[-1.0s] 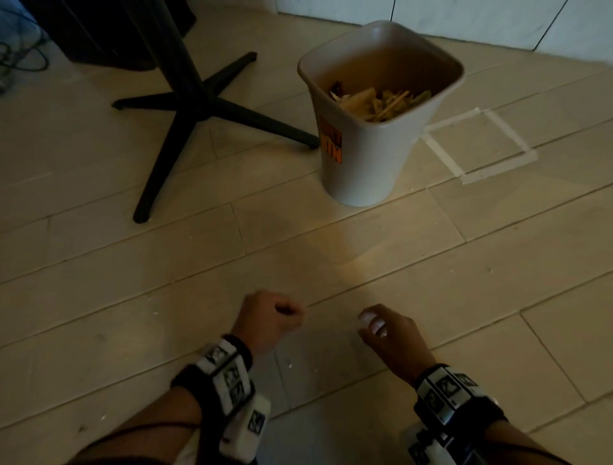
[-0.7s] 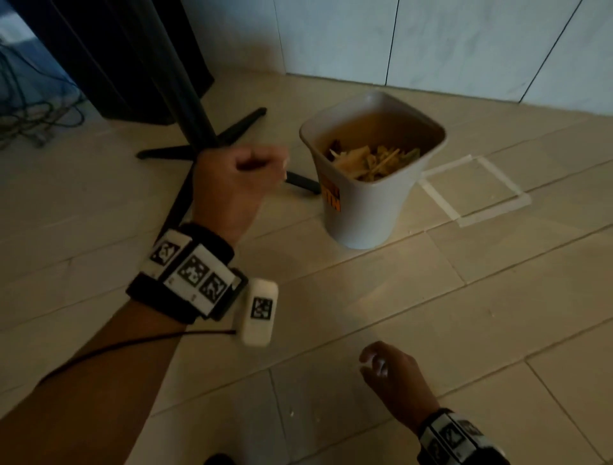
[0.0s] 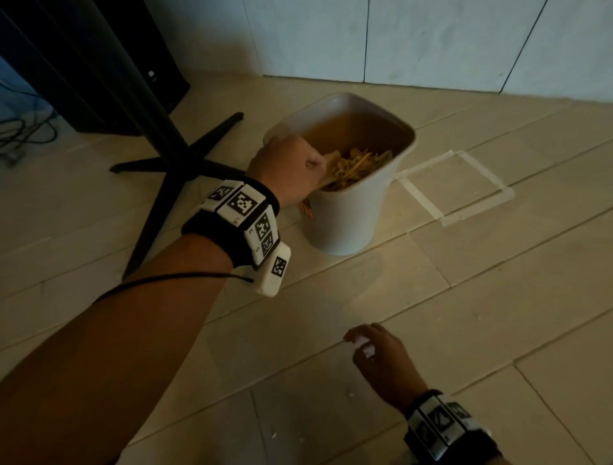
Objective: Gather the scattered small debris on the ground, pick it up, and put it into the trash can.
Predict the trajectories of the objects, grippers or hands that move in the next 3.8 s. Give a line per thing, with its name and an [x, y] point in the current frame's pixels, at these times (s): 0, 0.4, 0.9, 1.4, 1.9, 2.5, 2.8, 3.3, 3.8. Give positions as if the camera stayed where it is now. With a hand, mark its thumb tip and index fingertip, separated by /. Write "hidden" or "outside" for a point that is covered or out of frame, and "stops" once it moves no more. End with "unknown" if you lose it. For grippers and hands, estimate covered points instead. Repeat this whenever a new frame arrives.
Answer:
small pale debris scrap: [351, 394] [351, 394] [351, 394] [351, 394] [282, 429] hidden hidden hidden hidden
left hand: [323, 163]/[323, 171] [272, 216]/[270, 218] [269, 424]/[273, 426] [272, 405]/[286, 380] [276, 436]/[295, 418] [302, 440]/[311, 417] [295, 459]/[302, 443] [282, 400]/[286, 396] [288, 96]/[289, 97]
right hand: [364, 355]/[342, 343] [348, 294]/[342, 286] [345, 398]/[343, 387] [316, 409]/[304, 413] [324, 425]/[313, 421] [339, 406]/[328, 404] [341, 412]/[332, 407] [335, 402]/[341, 378] [353, 395]/[352, 376]

